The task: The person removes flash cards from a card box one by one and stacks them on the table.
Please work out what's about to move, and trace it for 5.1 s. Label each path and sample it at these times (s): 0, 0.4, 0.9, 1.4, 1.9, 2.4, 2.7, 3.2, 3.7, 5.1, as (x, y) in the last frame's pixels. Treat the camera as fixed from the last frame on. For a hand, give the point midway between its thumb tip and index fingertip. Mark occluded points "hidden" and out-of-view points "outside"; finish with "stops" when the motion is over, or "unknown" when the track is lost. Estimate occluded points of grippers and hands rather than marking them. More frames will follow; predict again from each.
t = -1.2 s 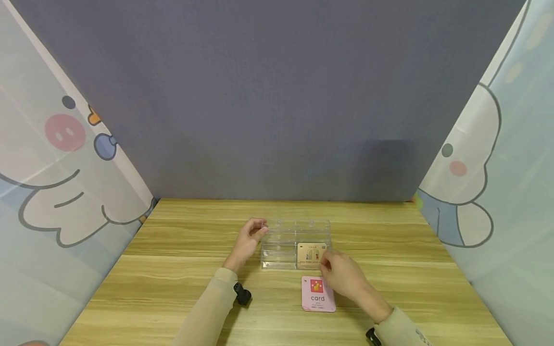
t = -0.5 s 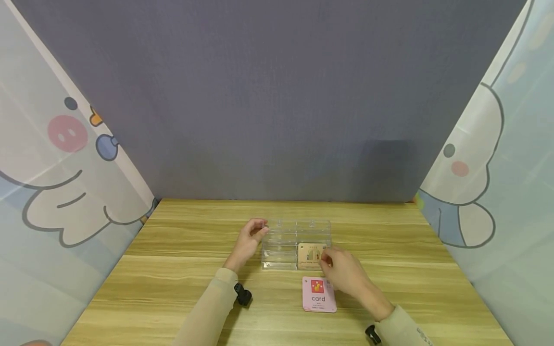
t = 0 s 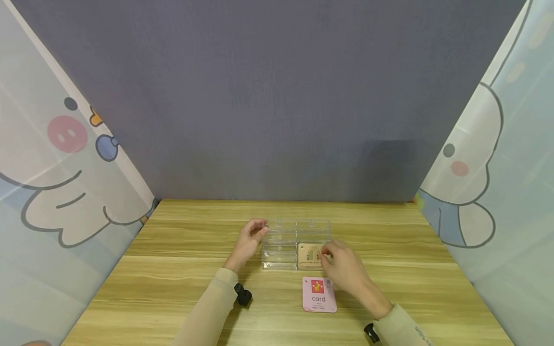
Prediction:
right hand: (322, 262) (323, 256) (323, 252) (321, 254) (320, 253) (320, 254) (320, 255) (321, 255) (322, 251) (324, 245)

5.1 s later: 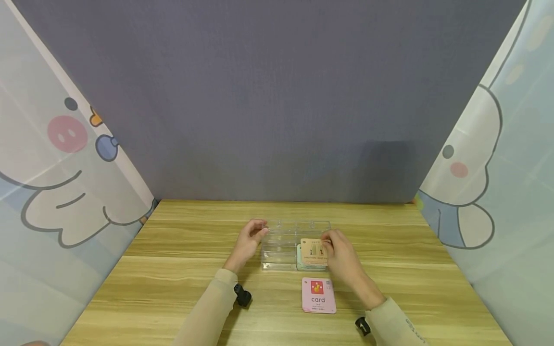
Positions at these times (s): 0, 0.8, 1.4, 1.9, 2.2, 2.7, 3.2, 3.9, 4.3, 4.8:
orange "play hide and seek" flash card: (315, 253) (315, 254) (316, 258) (318, 261) (318, 265) (318, 270) (319, 274) (320, 279) (320, 282) (321, 289)
right hand: (324, 246) (324, 246) (326, 250) (328, 254) (328, 257) (327, 262) (328, 265) (329, 271) (329, 274) (328, 281)

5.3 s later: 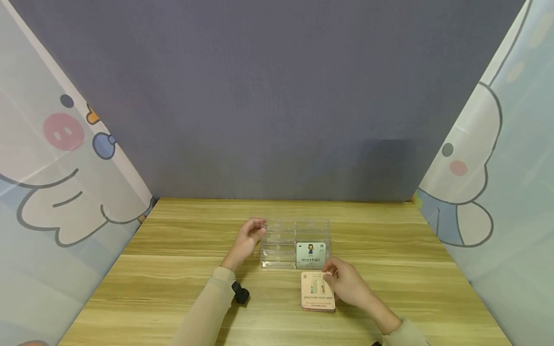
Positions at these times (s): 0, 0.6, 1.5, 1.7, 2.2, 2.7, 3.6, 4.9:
right hand: (324, 281) (324, 283) (324, 285) (324, 286) (324, 284) (323, 275) (321, 261) (321, 253)

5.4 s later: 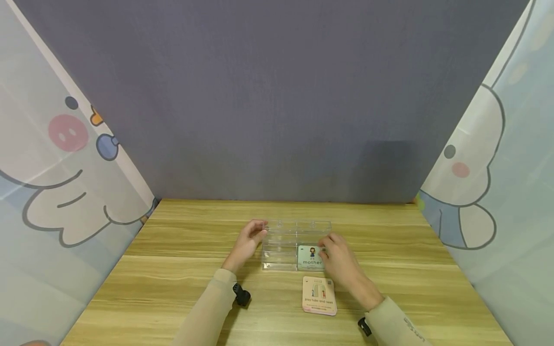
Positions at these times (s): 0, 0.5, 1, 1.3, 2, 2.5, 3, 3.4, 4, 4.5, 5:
right hand: (320, 255) (320, 255) (321, 254) (322, 252) (323, 249) (323, 245) (323, 244) (324, 243) (325, 242) (326, 243) (327, 246)

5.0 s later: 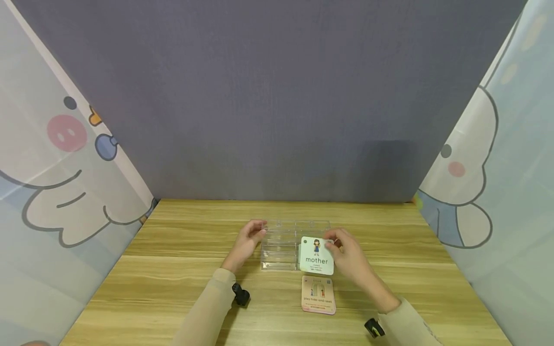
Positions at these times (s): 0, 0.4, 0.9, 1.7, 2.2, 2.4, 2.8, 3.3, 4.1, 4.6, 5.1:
green "mother" flash card: (317, 256) (317, 262) (317, 268) (319, 281) (320, 287) (320, 289) (319, 291) stops
right hand: (326, 247) (327, 253) (326, 260) (326, 273) (326, 278) (325, 280) (324, 283) (324, 284) (325, 279) (326, 273) (326, 263)

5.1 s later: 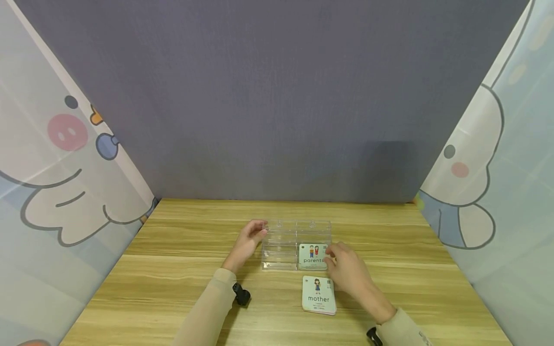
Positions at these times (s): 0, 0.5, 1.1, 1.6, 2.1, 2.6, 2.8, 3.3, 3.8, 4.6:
right hand: (327, 263) (325, 257) (324, 251) (322, 250) (321, 252) (320, 253) (320, 253) (320, 249) stops

